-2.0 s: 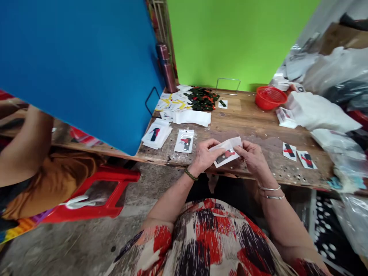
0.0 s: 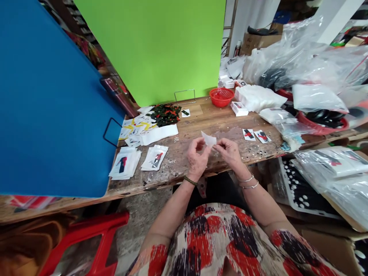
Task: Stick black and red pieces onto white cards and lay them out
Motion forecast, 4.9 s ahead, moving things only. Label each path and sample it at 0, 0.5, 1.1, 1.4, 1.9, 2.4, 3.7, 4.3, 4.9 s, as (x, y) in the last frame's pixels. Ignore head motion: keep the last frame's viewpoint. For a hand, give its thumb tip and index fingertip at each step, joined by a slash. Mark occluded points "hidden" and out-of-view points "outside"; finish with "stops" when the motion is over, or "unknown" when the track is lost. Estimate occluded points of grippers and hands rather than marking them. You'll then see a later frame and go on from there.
white plastic pouch: (209, 140) (216, 140) (214, 141) (214, 142) (214, 142) (205, 148) stops
left hand: (210, 145)/(204, 139) (213, 147)/(211, 148) (212, 148)/(211, 149) (210, 150)/(210, 149) (209, 151)/(210, 153) (205, 139)/(208, 140) (210, 141)/(210, 141) (209, 142)/(210, 142) (207, 141)/(207, 142)
right hand: (215, 145)/(217, 149) (211, 151)/(215, 154) (208, 152)/(214, 153) (209, 151)/(213, 153) (215, 148)/(213, 148) (212, 148)/(211, 144) unknown

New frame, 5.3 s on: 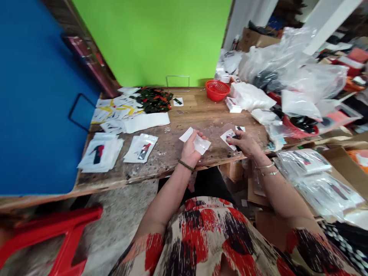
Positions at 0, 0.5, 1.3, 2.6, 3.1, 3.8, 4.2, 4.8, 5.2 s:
white plastic pouch: (195, 140) (180, 139) (182, 140) (180, 138) (179, 137) (174, 136) (177, 135) (193, 138) (199, 145)
white card with black and red pieces: (230, 139) (195, 149) (192, 148) (187, 141) (185, 140) hidden hidden hidden hidden
black strip piece: hidden (205, 145) hidden (206, 138) (200, 136) (188, 139) (188, 138) hidden hidden
left hand: (197, 130)/(197, 133) (180, 127)/(181, 131) (184, 129)/(185, 131) (177, 126)/(180, 130) (176, 126)/(179, 130) (175, 124)/(179, 129) (180, 125)/(183, 127) (183, 129)/(188, 129) (194, 137)/(194, 136)
right hand: (226, 139)/(227, 138) (196, 146)/(201, 146) (191, 147)/(198, 146) (201, 131)/(201, 128) (204, 132)/(208, 131) (193, 139)/(197, 138) (191, 141)/(197, 139) (195, 141)/(199, 138) (201, 143)/(203, 142)

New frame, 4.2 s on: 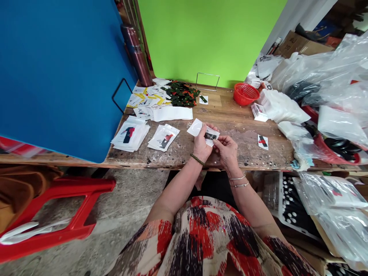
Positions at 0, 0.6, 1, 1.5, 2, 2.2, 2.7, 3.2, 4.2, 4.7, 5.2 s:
white plastic pouch: (203, 132) (216, 138) (222, 146) (204, 147) (165, 140) (166, 138) (168, 137) (161, 140) stops
white plastic pouch: hidden hidden hidden hidden hidden (168, 114) (169, 114) (193, 124) (200, 120) (204, 118) (230, 137)
left hand: (205, 122)/(208, 125) (208, 127)/(212, 128) (219, 136)/(217, 136) (206, 143)/(205, 139) (162, 126)/(163, 130) (160, 126)/(162, 126) (166, 130)/(167, 127) (191, 119)/(187, 118) unknown
right hand: (214, 140)/(218, 139) (218, 141)/(221, 139) (223, 144)/(225, 143) (209, 142)/(212, 146) (182, 126)/(181, 126) (179, 120)/(177, 116) (179, 110)/(178, 114) (196, 121)/(202, 123) (184, 113)/(181, 115) (218, 123)/(218, 127) (229, 144)/(231, 150)

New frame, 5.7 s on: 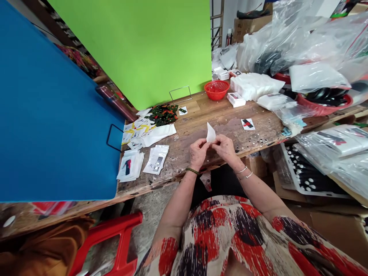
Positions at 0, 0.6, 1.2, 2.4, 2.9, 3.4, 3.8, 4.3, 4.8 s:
white plastic pouch: (210, 134) (212, 135) (212, 135) (219, 135) (212, 136) (202, 138) (194, 137) (192, 137) (195, 139)
white card with black and red pieces: (248, 123) (248, 123) (248, 123) (248, 123) (247, 122) (246, 122) (224, 136) (209, 148) (210, 145)
left hand: (211, 143)/(210, 142) (208, 143)/(209, 143) (212, 144)/(212, 149) (222, 124)/(223, 129) (216, 125)/(216, 131) (204, 127)/(206, 131) (195, 125)/(196, 131) (191, 125)/(195, 131) (197, 129)/(198, 130)
right hand: (212, 145)/(215, 147) (211, 144)/(211, 147) (216, 140)/(214, 136) (229, 139)/(228, 134) unknown

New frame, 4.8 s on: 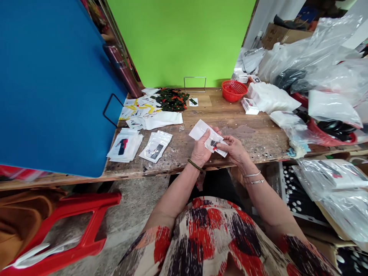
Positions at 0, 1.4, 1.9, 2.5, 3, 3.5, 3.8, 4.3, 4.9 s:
white plastic pouch: (206, 136) (205, 142) (210, 140) (220, 143) (218, 144) (224, 146) (217, 149) (195, 156) (159, 145)
left hand: (210, 127)/(211, 128) (211, 135)/(214, 134) (212, 134)/(215, 133) (218, 138)/(217, 141) (220, 140)/(216, 142) (222, 144)/(219, 146) (217, 146)/(211, 146) (198, 147)/(199, 151) (157, 150)/(155, 144)
right hand: (216, 145)/(222, 139) (215, 145)/(221, 139) (217, 144)/(224, 147) (220, 146)/(227, 146) (228, 145)/(231, 149) (228, 146)/(233, 146) (225, 146)/(227, 147) (198, 150)/(202, 152) (161, 141)/(159, 136)

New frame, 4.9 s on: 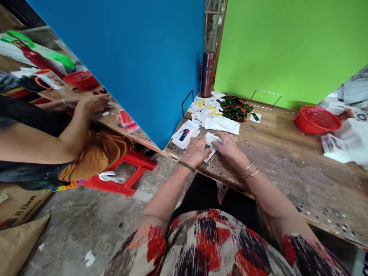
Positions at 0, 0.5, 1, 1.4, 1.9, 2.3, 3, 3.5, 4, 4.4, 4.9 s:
small stack of filled pouches: (209, 147) (212, 147) (189, 131) (189, 134) (194, 134) hidden hidden hidden hidden hidden hidden
thick stack of filled pouches: (186, 134) (186, 134) (186, 134) (187, 139) (193, 137) (204, 136) (258, 155) (254, 156) (252, 156) stops
left hand: (209, 149)/(209, 143) (212, 152)/(212, 140) (189, 134)/(184, 130) (192, 141)/(183, 129) (196, 145)/(190, 129) (200, 146)/(204, 131) (251, 165)/(254, 139) (252, 167)/(251, 141) (250, 167)/(249, 141) (250, 163)/(249, 145) (249, 162)/(249, 151)

